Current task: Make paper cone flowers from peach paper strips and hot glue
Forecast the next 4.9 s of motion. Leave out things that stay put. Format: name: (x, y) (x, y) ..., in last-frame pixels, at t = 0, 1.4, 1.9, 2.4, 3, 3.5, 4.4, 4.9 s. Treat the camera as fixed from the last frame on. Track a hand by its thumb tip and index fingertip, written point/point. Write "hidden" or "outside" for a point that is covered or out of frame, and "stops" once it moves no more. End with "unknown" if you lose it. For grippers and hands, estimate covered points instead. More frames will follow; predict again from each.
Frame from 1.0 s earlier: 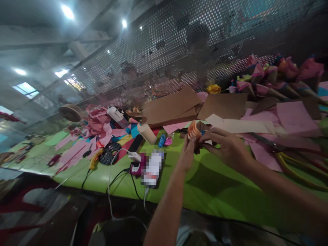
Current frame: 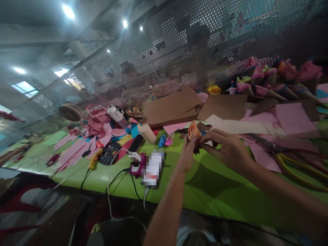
peach paper cone flower: (194, 131) (191, 140) (199, 143) (197, 145) (196, 144) (200, 145) stops
pink hot glue gun: hidden hidden hidden outside outside outside (245, 158) (240, 157)
left hand: (195, 136)/(198, 137) (195, 147)/(195, 144) (201, 149)/(201, 142) (200, 150)/(200, 142) (199, 148)/(197, 141) (201, 151)/(201, 142) stops
right hand: (203, 142)/(201, 145) (203, 147)/(199, 148) (237, 162)/(231, 159) outside outside outside (236, 167)/(240, 179) (231, 166)/(239, 178)

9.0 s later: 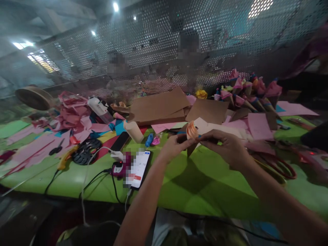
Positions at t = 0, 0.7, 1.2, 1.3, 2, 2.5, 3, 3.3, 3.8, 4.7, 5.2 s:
peach paper cone flower: (192, 132) (200, 134) (201, 135) (201, 135) (201, 135) (201, 135) (202, 135) (202, 135) (199, 133) (198, 135) (200, 136)
right hand: (199, 141)/(198, 142) (202, 145)/(200, 147) (203, 145)/(199, 149) (203, 145)/(199, 149) (203, 145)/(201, 149) (202, 146)/(199, 150) (200, 148)/(199, 149) (201, 147)/(200, 150) (200, 146)/(200, 143) (196, 147)/(198, 138) (197, 148)/(194, 140)

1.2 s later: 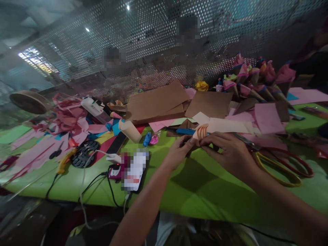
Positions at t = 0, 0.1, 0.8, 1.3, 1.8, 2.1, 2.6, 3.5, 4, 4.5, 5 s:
left hand: (198, 137)/(197, 144) (197, 137)/(197, 144) (198, 137)/(196, 144) (199, 137)/(198, 144) (198, 137)/(196, 144) (199, 138)/(196, 144) (196, 135)/(195, 138) (192, 134)/(192, 134) (199, 141)/(194, 138) (197, 142)/(193, 138) (199, 145)/(193, 136)
right hand: (203, 144)/(199, 148) (203, 144)/(199, 148) (203, 144)/(201, 148) (202, 144)/(200, 148) (201, 147)/(199, 148) (201, 146)/(201, 149) (201, 145)/(200, 142) (196, 145)/(198, 136) (197, 147)/(194, 137) (198, 146)/(195, 139) (198, 146)/(195, 136)

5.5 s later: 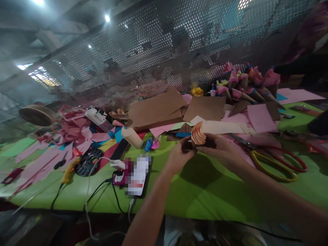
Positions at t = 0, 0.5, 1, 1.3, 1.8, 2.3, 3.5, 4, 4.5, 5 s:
peach paper cone flower: (198, 135) (190, 131) (186, 130) (191, 131) (194, 131) (192, 133) (190, 131) (193, 131) (196, 135) (198, 143)
left hand: (198, 152)/(195, 138) (192, 144)/(189, 139) (191, 142)/(185, 139) (193, 145)/(189, 140) (197, 148)/(192, 138) (199, 146)/(196, 140) (194, 142)/(193, 140) (195, 144)/(189, 142) (195, 147)/(189, 140) (191, 148)/(192, 138)
right hand: (195, 148)/(193, 138) (196, 145)/(195, 138) (196, 142)/(197, 148) (194, 145)/(192, 137) (195, 143)/(195, 139) (201, 149)/(194, 141) (195, 146)/(195, 140) (200, 141)/(199, 140) (198, 142)/(199, 145) (201, 146)/(199, 138)

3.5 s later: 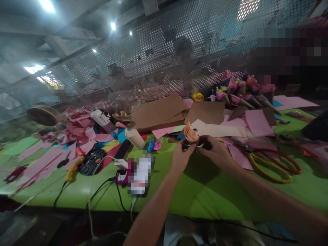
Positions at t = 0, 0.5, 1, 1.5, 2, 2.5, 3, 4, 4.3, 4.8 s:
peach paper cone flower: (191, 133) (194, 134) (197, 137) (199, 145) (198, 143) (202, 142) (202, 142) (192, 135) stops
left hand: (195, 144)/(194, 142) (196, 146)/(190, 143) (196, 149)/(190, 142) (192, 149)/(193, 140) (200, 151)/(197, 143) (201, 153)/(200, 145) (204, 153)/(201, 146) (199, 147)/(196, 141) (200, 148)/(193, 143) (201, 149)/(194, 144)
right hand: (196, 148)/(196, 142) (201, 143)/(200, 142) (199, 144)/(200, 146) (202, 147)/(200, 140) (202, 146)/(200, 138) (203, 142)/(202, 139) (205, 141)/(204, 139) (197, 147)/(196, 137) (202, 144)/(200, 143) (201, 144)/(198, 146)

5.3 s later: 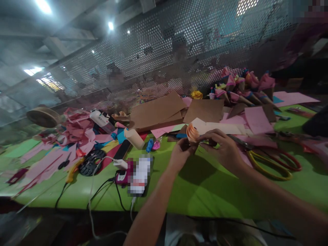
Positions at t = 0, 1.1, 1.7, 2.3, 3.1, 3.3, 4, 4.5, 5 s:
peach paper cone flower: (193, 134) (188, 133) (185, 130) (183, 131) (185, 133) (185, 133) (193, 135) (195, 135) (196, 135)
yellow pencil: hidden hidden hidden hidden (212, 123) (214, 125) (233, 129) (229, 131) (228, 131)
left hand: (201, 148)/(194, 143) (196, 145)/(189, 139) (191, 142)/(186, 137) (190, 142)/(184, 137) (192, 144)/(185, 138) (192, 144)/(186, 139) (198, 147)/(192, 140) stops
right hand: (201, 142)/(198, 141) (233, 127)/(231, 125) (238, 138)/(233, 139) (213, 135)/(212, 136) (218, 132)/(216, 133) (221, 133)/(215, 127) (228, 128)/(225, 131) (223, 132)/(220, 135) (223, 130)/(220, 133)

